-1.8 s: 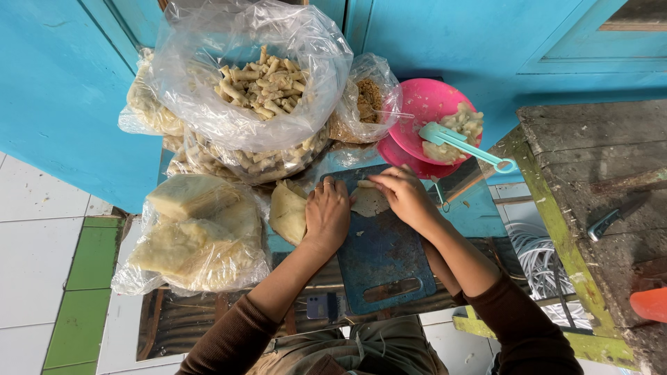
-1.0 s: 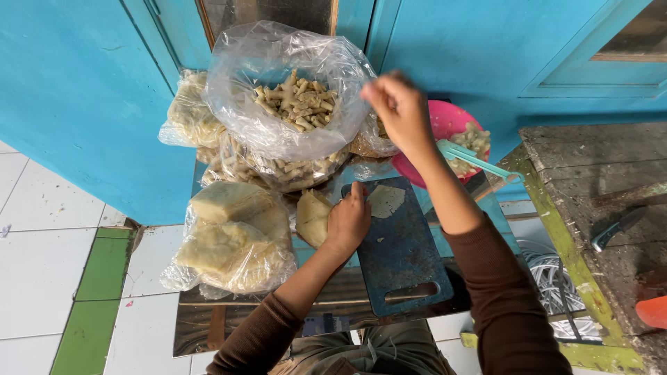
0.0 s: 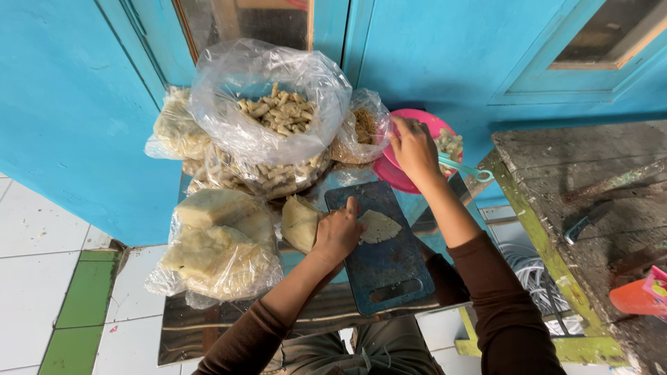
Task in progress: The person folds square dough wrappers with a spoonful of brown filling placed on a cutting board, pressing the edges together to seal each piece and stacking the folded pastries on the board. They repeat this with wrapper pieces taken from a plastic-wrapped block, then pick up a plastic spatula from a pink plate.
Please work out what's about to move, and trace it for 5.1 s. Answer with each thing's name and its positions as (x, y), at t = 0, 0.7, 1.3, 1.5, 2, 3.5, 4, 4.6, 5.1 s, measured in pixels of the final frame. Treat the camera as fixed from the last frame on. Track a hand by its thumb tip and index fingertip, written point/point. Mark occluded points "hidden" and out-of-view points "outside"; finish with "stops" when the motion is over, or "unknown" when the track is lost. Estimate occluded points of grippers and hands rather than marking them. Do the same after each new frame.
small clear plastic spoon: (382, 134) (374, 140) (391, 176) (387, 217) (388, 228) (387, 148) stops
left hand: (366, 225)/(353, 209) (360, 235)/(352, 217) (364, 232)/(354, 213) (367, 235)/(350, 212) (369, 237)/(352, 212) (363, 248)/(363, 229) (362, 248)/(365, 241) (360, 232)/(357, 223) (363, 243)/(362, 234)
right hand: (386, 132)/(391, 116) (380, 135)/(377, 132) (412, 181)/(409, 175) (406, 220)/(403, 214) (405, 230)/(404, 222) (386, 229)/(395, 223) (381, 224)/(383, 211) (366, 234)/(367, 216) (374, 232)/(374, 226)

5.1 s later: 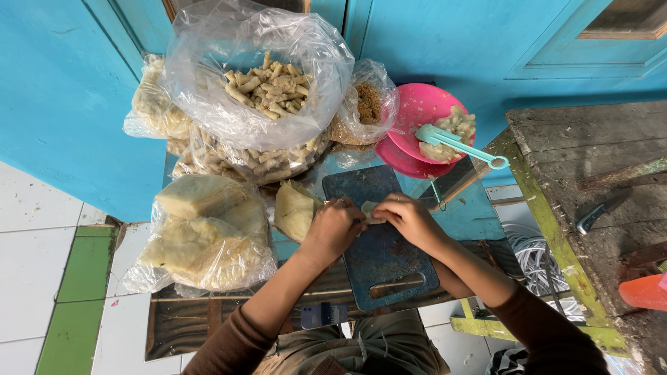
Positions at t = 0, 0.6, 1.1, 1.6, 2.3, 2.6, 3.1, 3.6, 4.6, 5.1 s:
dough wrapper for a filled roll: (371, 213) (369, 214) (365, 213) (367, 218) (373, 133) (274, 51) hidden hidden hidden hidden
stack of dough wrappers: (294, 210) (294, 210) (294, 210) (294, 210) (308, 216) (308, 215) (311, 217) (309, 219) (311, 217) (310, 212)
left hand: (363, 228)/(362, 219) (365, 217)/(360, 215) (363, 213)/(355, 207) (367, 220)/(359, 217) (283, 195)/(286, 184) (281, 192)/(284, 189) (306, 203)/(294, 182) (298, 222)/(312, 199) (301, 190)/(313, 175) (297, 180)/(286, 177)
right hand: (375, 217)/(375, 211) (375, 220)/(376, 215) (372, 217)/(375, 210) (375, 220)/(376, 213) (387, 145)/(395, 135) (325, 74)/(325, 61) (329, 197)/(326, 190) (326, 209)/(325, 197) (366, 161)/(371, 134) (322, 195)/(324, 180)

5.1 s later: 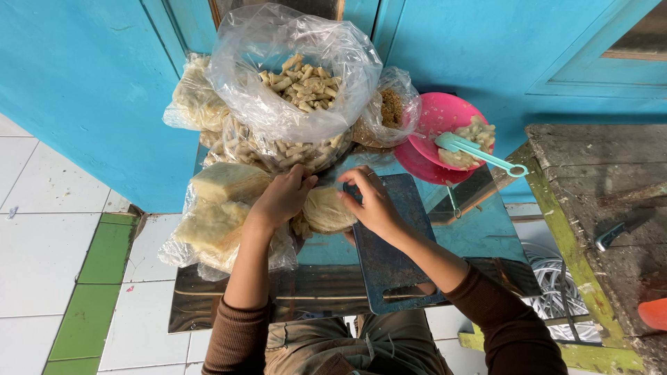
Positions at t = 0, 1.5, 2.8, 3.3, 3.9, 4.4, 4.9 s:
stack of dough wrappers: (327, 208) (332, 207) (332, 182) (332, 177) (341, 183) (369, 201) (351, 200)
thin dough wrapper: hidden hidden (399, 170) (379, 199) (377, 200) (383, 197) (391, 194)
left hand: (316, 179)/(306, 175) (325, 187)/(314, 171) (309, 177)/(303, 173) (318, 174)/(319, 171) (327, 179)/(325, 176) (349, 193)/(356, 177) (342, 202)/(336, 177)
right hand: (339, 194)/(342, 180) (386, 211)/(373, 196) (407, 180)/(404, 175) (397, 216)/(379, 199) (378, 219)/(370, 197) (375, 209)/(375, 200) (413, 166)/(410, 161)

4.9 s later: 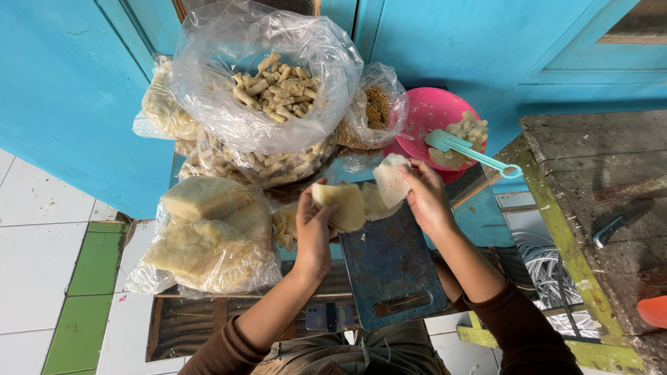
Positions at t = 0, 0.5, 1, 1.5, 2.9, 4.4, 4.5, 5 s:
stack of dough wrappers: (341, 204) (326, 194) (331, 192) (360, 209) (364, 215) (331, 198) (333, 199) (370, 216)
thin dough wrapper: (391, 179) (366, 208) (369, 215) hidden hidden hidden hidden hidden
left hand: (332, 207)/(324, 180) (317, 198)/(308, 174) (317, 194)/(317, 175) (345, 207)/(355, 185) (360, 217)/(346, 182) (312, 201)/(310, 175) (314, 202)/(313, 175) (368, 226)/(354, 187)
right hand: (405, 165)/(401, 160) (384, 220)/(365, 209) (376, 217)/(370, 205) (366, 218)/(370, 208) (375, 215)/(374, 206) (372, 233)/(366, 224) (374, 241)/(368, 223) (382, 212)/(382, 207)

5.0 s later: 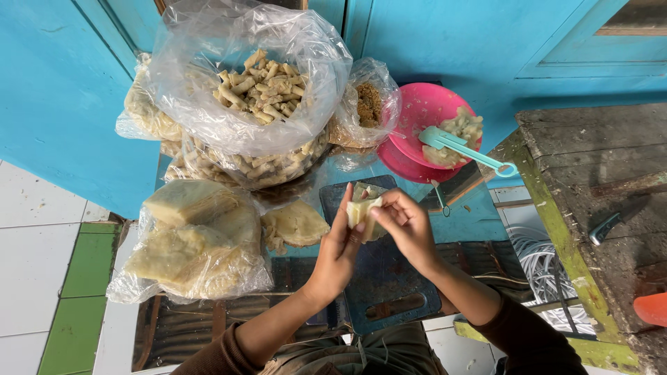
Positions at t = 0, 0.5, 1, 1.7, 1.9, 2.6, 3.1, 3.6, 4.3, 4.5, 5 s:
stack of dough wrappers: (364, 216) (331, 199) (323, 192) (323, 195) (324, 196) (353, 215) (352, 213) (358, 212) (346, 213) (335, 201) (334, 201)
thin dough wrapper: hidden (386, 201) (355, 227) (371, 225) (368, 237) (368, 237) (368, 237) (368, 237) (368, 237) (368, 237) hidden
thin dough wrapper: hidden hidden hidden hidden hidden hidden hidden hidden (395, 196) (389, 195) (359, 237)
left hand: (361, 226)/(346, 186) (313, 201)/(306, 172) (308, 198)/(296, 166) (307, 199)/(298, 169) (307, 198)/(301, 169) (346, 214)/(340, 181) (353, 216)/(338, 180) (363, 225)/(341, 176) (327, 210)/(327, 175) (316, 201)/(312, 167) (317, 202)/(312, 169)
right hand: (376, 212)/(376, 206) (401, 187)/(395, 179) (381, 232)/(370, 202) (361, 243)/(351, 219) (352, 245)/(358, 220) (366, 220)/(364, 210) (366, 223)/(368, 216) (374, 218)/(374, 213) (413, 180)/(405, 180) (398, 209)/(398, 205) (381, 245)/(371, 240)

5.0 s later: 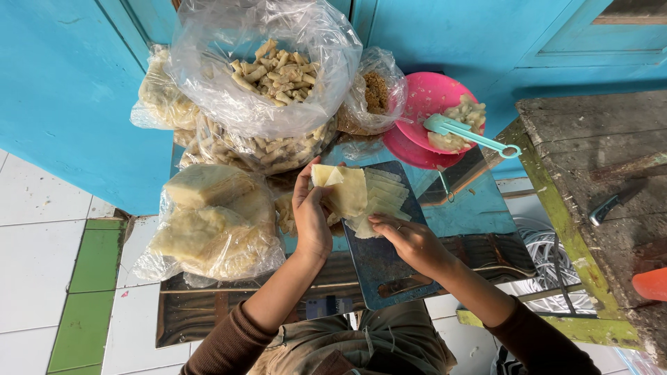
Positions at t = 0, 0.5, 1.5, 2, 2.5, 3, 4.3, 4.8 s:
stack of dough wrappers: (342, 189) (346, 191) (360, 198) (354, 195) (346, 191) (344, 191) (374, 211) (349, 193)
thin dough wrapper: hidden hidden (409, 195) (381, 220) stops
left hand: (326, 190)/(319, 158) (327, 188)/(325, 161) (338, 194)/(335, 162) (330, 188)/(332, 162) (320, 186)/(322, 159) (318, 186)/(319, 160) (355, 197)/(371, 174) (331, 186)/(335, 159)
right hand: (388, 231)/(378, 226) (399, 201)/(399, 195) (434, 183)/(430, 180) (384, 207)/(389, 185) (394, 193)/(400, 188) (389, 203)/(392, 197) (376, 176)/(363, 181) (422, 184)/(420, 177)

